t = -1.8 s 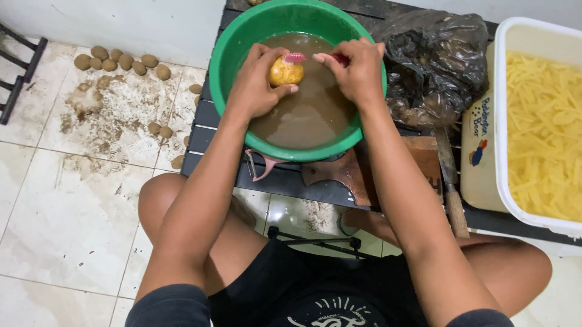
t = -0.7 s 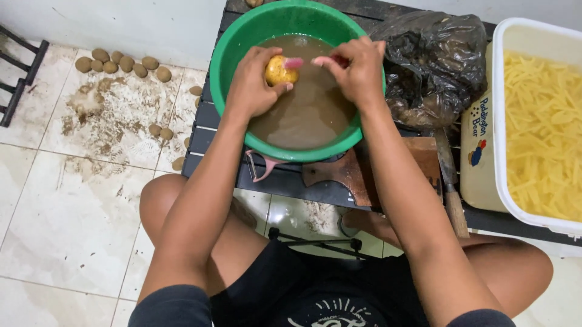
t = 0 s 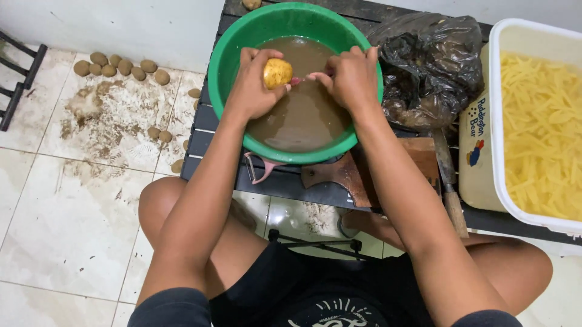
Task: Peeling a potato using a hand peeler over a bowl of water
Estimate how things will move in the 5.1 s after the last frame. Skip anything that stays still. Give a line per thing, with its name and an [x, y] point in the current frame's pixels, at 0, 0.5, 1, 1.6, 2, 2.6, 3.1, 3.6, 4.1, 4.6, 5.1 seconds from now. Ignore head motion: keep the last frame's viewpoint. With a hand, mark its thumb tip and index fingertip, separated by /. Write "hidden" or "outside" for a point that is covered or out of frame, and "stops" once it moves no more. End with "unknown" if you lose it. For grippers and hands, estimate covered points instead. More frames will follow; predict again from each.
yellow potato: [277, 73] [282, 76] [279, 77] [277, 79] [277, 79] [276, 71] [270, 61] [278, 72] [279, 75] [275, 77] [281, 77]
pink toothbrush: [318, 77] [322, 61] [311, 72] [307, 76] [312, 69] [315, 61] [321, 56] [317, 61] [309, 76] [312, 67] [314, 62]
left hand: [288, 87]/[280, 58] [278, 66]/[283, 61] [292, 89]/[282, 64] [285, 95]/[276, 63] [281, 96]/[280, 66] [284, 89]/[276, 55] [280, 70]/[263, 50] [266, 57]/[282, 59] [268, 55]/[286, 75] [258, 48]/[279, 70] [272, 53]/[287, 67]
right hand: [307, 78]/[330, 75] [317, 60]/[342, 71] [302, 72]/[326, 79] [299, 77]/[323, 84] [303, 67]/[331, 77] [309, 58]/[326, 70] [318, 54]/[341, 70] [311, 60]/[325, 67] [305, 76]/[317, 75] [306, 65]/[325, 73] [309, 61]/[325, 68]

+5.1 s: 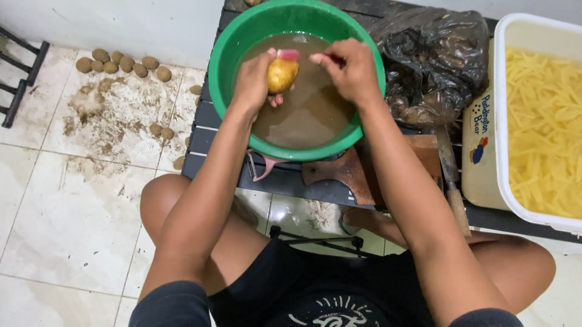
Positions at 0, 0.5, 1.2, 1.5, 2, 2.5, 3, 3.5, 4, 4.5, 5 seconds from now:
yellow potato: [282, 74] [277, 68] [285, 62] [280, 63] [268, 52] [265, 46] [282, 63] [278, 60] [275, 63] stops
pink toothbrush: [316, 58] [315, 62] [317, 53] [320, 52] [316, 58] [320, 55] [319, 52] [323, 47] [315, 70] [311, 66] [316, 58]
left hand: [273, 50]/[288, 63] [265, 47]/[283, 62] [295, 74]/[282, 43] [293, 78]/[281, 46] [280, 65]/[265, 35] [264, 49]/[261, 20] [273, 57]/[281, 40] [267, 59]/[283, 44] [273, 54]/[285, 51] [292, 77]/[285, 53] [298, 75]/[279, 51]
right hand: [311, 57]/[326, 65] [311, 60]/[323, 64] [316, 51]/[334, 70] [318, 50]/[332, 67] [315, 56]/[326, 70] [318, 54]/[340, 64] [317, 50]/[332, 61] [322, 46]/[342, 63] [311, 71]/[334, 77] [309, 65]/[332, 77] [314, 58]/[331, 70]

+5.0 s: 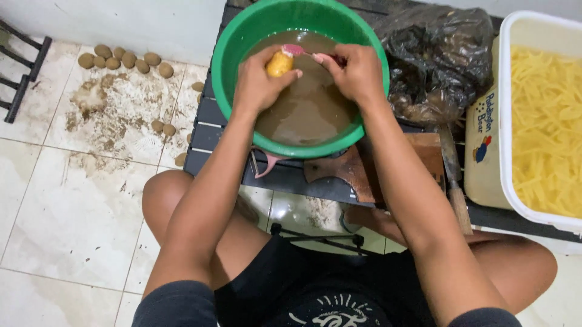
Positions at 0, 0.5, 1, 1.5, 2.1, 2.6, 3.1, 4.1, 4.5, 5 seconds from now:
yellow potato: [279, 64] [281, 67] [286, 74] [276, 62] [282, 69] [281, 63] [283, 64] [274, 58] [283, 65] [284, 60]
pink toothbrush: [318, 56] [312, 67] [311, 71] [321, 68] [316, 58] [319, 56] [312, 67] [319, 53] [318, 56] [318, 60]
left hand: [300, 73]/[281, 48] [295, 87]/[278, 55] [287, 92]/[289, 56] [283, 74]/[285, 42] [286, 87]/[279, 50] [285, 82]/[280, 45] [296, 75]/[278, 45] [278, 72]/[273, 36] [298, 79]/[287, 47] [295, 75]/[283, 43]
right hand: [316, 55]/[333, 68] [308, 65]/[332, 75] [305, 72]/[327, 77] [319, 69]/[340, 74] [311, 58]/[330, 70] [315, 55]/[331, 67] [307, 66]/[334, 78] [317, 53]/[340, 66] [316, 55]/[338, 66] [313, 59]/[325, 63]

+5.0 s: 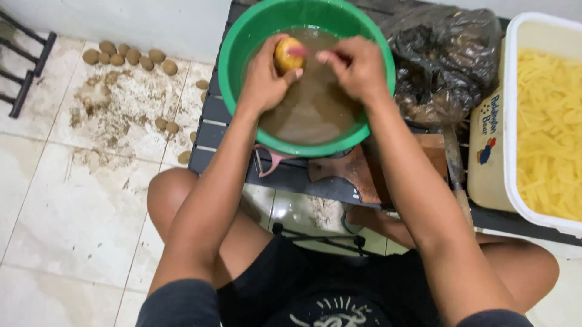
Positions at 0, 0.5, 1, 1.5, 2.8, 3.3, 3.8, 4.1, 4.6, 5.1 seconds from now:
yellow potato: [289, 55] [292, 65] [295, 69] [282, 43] [291, 53] [287, 68] [286, 71] [283, 63] [288, 74] [292, 73]
pink toothbrush: [324, 56] [324, 59] [329, 50] [335, 44] [324, 46] [313, 75] [318, 65] [318, 69] [329, 53] [327, 51]
left hand: [300, 71]/[289, 39] [311, 79]/[300, 53] [303, 88]/[300, 48] [294, 61]/[281, 22] [296, 70]/[290, 23] [281, 54]/[290, 51] [282, 53]/[289, 53] [275, 45]/[288, 47] [286, 49]/[291, 51] [294, 64]/[304, 56]
right hand: [318, 56]/[331, 60] [318, 56]/[338, 68] [324, 48]/[342, 59] [332, 40]/[351, 63] [318, 40]/[332, 57] [305, 76]/[328, 75] [309, 64]/[335, 71] [309, 69]/[335, 68] [324, 48]/[343, 62] [323, 46]/[341, 63]

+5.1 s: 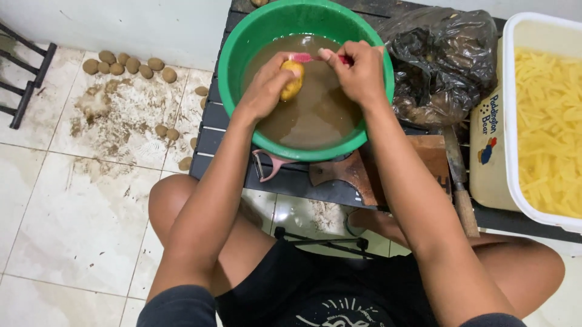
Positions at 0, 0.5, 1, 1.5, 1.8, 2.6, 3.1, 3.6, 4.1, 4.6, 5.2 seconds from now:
yellow potato: [292, 79] [292, 72] [291, 77] [291, 71] [294, 65] [293, 69] [292, 74] stops
pink toothbrush: [326, 57] [320, 64] [315, 70] [323, 63] [329, 50] [319, 65] [325, 58] [326, 55] [323, 59] [323, 63] [325, 57]
left hand: [293, 71]/[303, 62] [309, 91]/[297, 58] [310, 90]/[299, 58] [309, 90]/[290, 57] [308, 78]/[300, 47] [312, 94]/[300, 48] [306, 93]/[298, 61] [304, 93]/[297, 60] [299, 98]/[298, 60] stops
right hand: [322, 52]/[340, 68] [313, 60]/[337, 70] [309, 68]/[333, 70] [317, 58]/[338, 73] [327, 44]/[347, 64] [313, 64]/[337, 67] [319, 54]/[340, 69] [319, 51]/[344, 66] [316, 56]/[338, 68] [315, 60]/[339, 69] [316, 54]/[343, 67]

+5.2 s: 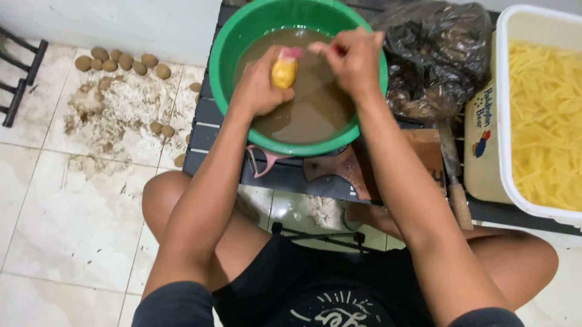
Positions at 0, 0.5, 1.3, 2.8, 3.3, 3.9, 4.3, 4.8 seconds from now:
pink toothbrush: [318, 50] [319, 46] [309, 64] [313, 53] [315, 51] [311, 61] [318, 47] [315, 55]
left hand: [289, 93]/[290, 55] [289, 90]/[286, 52] [288, 90]/[286, 53] [297, 83]/[284, 51] [297, 81]/[279, 49] [295, 85]/[284, 55] [290, 82]/[278, 50] [284, 80]/[280, 58]
right hand: [309, 47]/[337, 60] [311, 45]/[339, 54] [298, 67]/[327, 64] [307, 53]/[334, 55] [307, 49]/[339, 57] [303, 59]/[331, 64] [312, 44]/[340, 55] [308, 53]/[333, 60]

